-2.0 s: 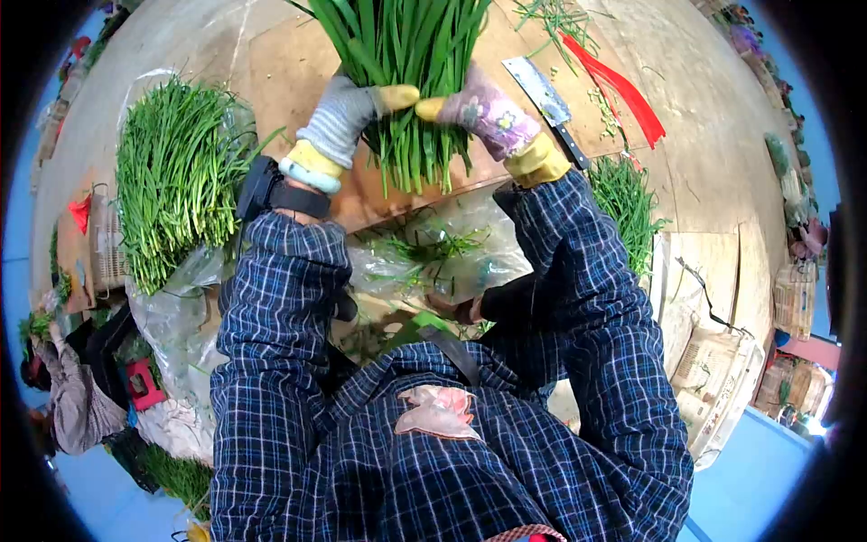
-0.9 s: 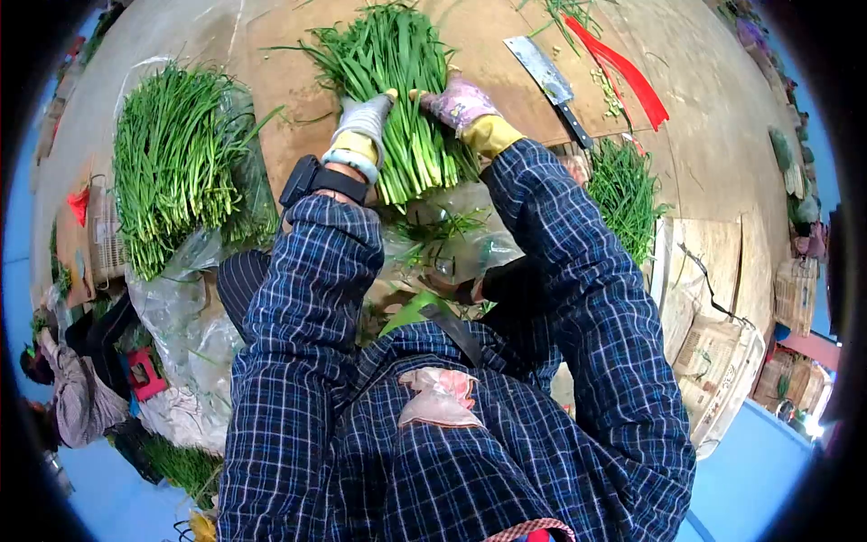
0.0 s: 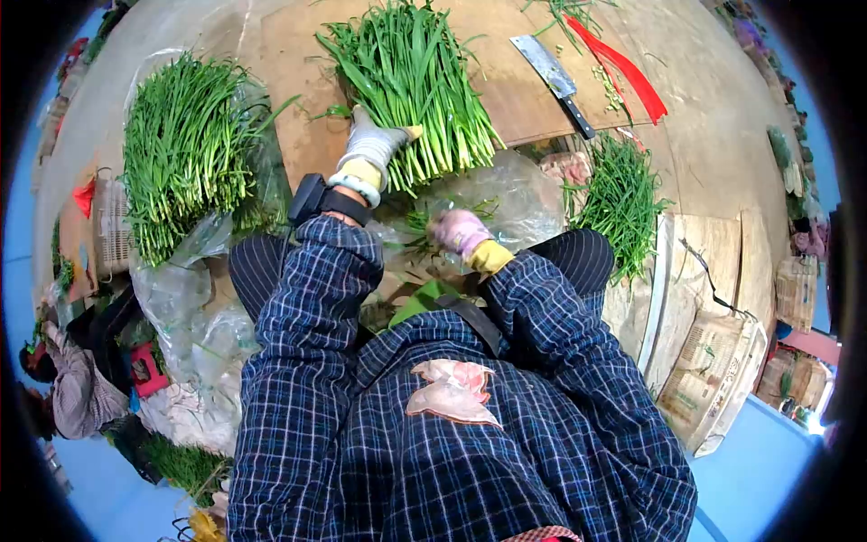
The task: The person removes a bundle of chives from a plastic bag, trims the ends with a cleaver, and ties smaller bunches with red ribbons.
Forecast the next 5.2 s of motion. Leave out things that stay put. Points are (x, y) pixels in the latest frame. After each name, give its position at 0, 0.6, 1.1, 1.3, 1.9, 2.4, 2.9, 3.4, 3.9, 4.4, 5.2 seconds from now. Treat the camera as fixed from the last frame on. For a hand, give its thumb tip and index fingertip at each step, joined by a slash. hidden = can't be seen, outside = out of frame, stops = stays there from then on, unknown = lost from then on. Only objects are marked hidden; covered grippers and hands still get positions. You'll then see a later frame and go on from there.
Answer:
bunch of green chives: (409, 98) (416, 93) (416, 93) (427, 96) (427, 96) (427, 96) (427, 96) (418, 96) (417, 107) stops
red ribbon tie: hidden hidden hidden hidden hidden hidden (624, 128) (429, 57) (522, 30) (393, 212) (404, 239)
left hand: (409, 124)/(362, 105) (409, 108)/(364, 98) (395, 109)/(365, 97) (436, 114)/(423, 80) (445, 23)/(443, 15) (321, 44)/(286, 36) (342, 149)/(336, 150) (407, 109)/(388, 104) (380, 114)/(343, 108) (388, 198)/(407, 201) (382, 220)/(396, 228)
right hand: (433, 226)/(438, 219) (399, 194)/(403, 205) (641, 143)/(641, 135) (629, 115)/(630, 114) (646, 130)/(644, 127) (621, 73)/(621, 73) (615, 75)/(608, 74) (451, 108)/(453, 107) (530, 81)/(525, 78) (466, 222)/(465, 211) (512, 180)/(505, 168)

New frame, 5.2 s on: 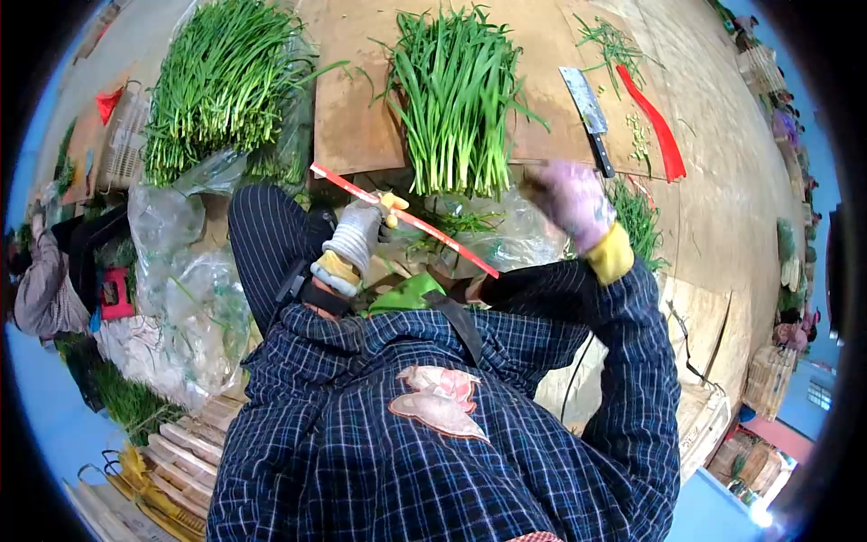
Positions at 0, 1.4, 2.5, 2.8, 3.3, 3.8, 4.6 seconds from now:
red ribbon tie: (409, 220) (486, 167) (418, 105) (399, 118) (409, 123) (404, 123) (486, 131)
left hand: (393, 195)/(404, 207) (494, 153)/(479, 162) (410, 114)/(412, 117) (393, 121)/(394, 123) (409, 137)/(408, 142) (415, 121)/(406, 120) (481, 133)/(479, 122)
right hand: (527, 188)/(524, 176) (488, 242)/(477, 228) (512, 146)/(509, 136) (520, 173)/(517, 169) (493, 163)/(489, 152) (519, 154)/(524, 151) (494, 134)/(500, 123)

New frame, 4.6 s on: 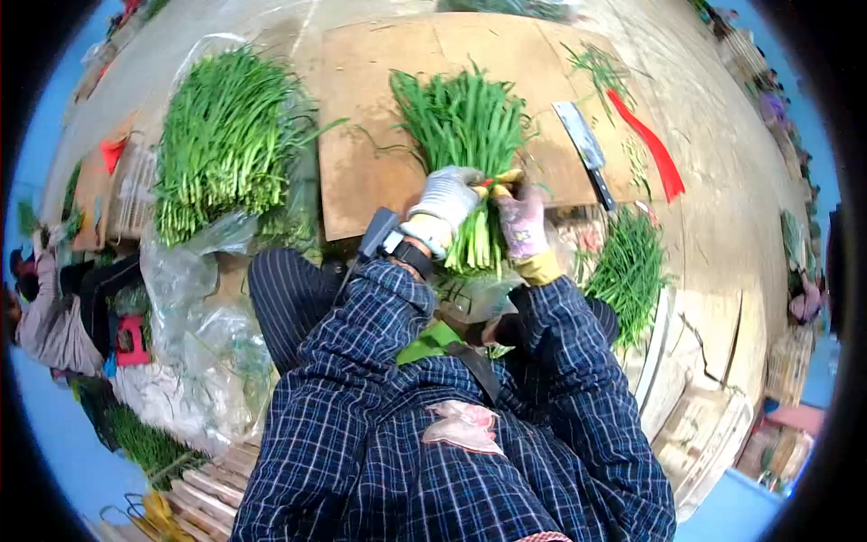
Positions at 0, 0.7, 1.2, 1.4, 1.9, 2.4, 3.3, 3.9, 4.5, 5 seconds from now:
bunch of green chives: (465, 152) (467, 155) (466, 155) (465, 154) (467, 154) (466, 151) (464, 162) (464, 160) (431, 107) outside
red ribbon tie: (488, 183) (489, 180) (494, 185) (491, 186) hidden hidden (473, 190) (492, 172) (517, 150) outside
left hand: (483, 186)/(480, 174) (490, 182)/(478, 168) (488, 189)/(481, 170) (491, 196)/(486, 178) (487, 187)/(484, 172) (475, 183)/(472, 161) (466, 184)/(463, 168) (463, 184)/(457, 168) (525, 173)/(530, 155) (481, 186)/(501, 176)
right hand: (495, 185)/(501, 173) (497, 185)/(505, 172) (486, 188)/(492, 171) (489, 191)/(492, 170) (491, 185)/(491, 169) (481, 185)/(486, 172) (487, 188)/(485, 176) (475, 191)/(480, 181) (533, 139)/(533, 131) outside

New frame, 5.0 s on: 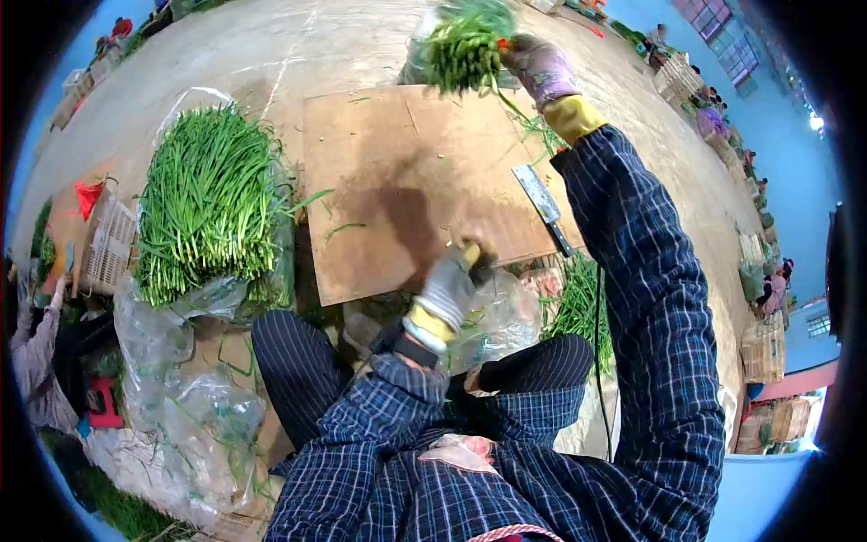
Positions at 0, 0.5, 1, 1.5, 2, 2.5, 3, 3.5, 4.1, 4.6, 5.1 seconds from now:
bunch of green chives: (467, 41) (391, 208) (387, 220) (401, 218) (383, 217) (395, 216) (389, 202) (382, 204) (387, 202) (399, 198) (351, 134)
red ribbon tie: (503, 46) (443, 237) (428, 227) (456, 221) (445, 219) hidden hidden hidden hidden (446, 207) (354, 77)
cleaver with black handle: (540, 202) (540, 202) (540, 202) (540, 202) (540, 202) (540, 202) (576, 195) (547, 209) (511, 219) (538, 205) (465, 252)
left hand: (468, 248)/(483, 239) (378, 234)/(412, 191) (390, 200)/(416, 196) (444, 237)/(437, 200) (426, 237)/(431, 187) (454, 222)/(462, 193) (466, 228)/(467, 191) (466, 225)/(464, 198) (467, 223)/(466, 199) (441, 234)/(445, 171) (350, 95)/(357, 88)
right hand: (497, 54)/(504, 46) (457, 205)/(459, 199) (540, 203)/(532, 184) (503, 209)/(509, 200) (469, 215)/(469, 213) (506, 218)/(505, 206) (548, 224)/(553, 218) (507, 265)/(517, 259) (496, 262)/(497, 257) (533, 252)/(537, 243) (506, 264)/(499, 254)

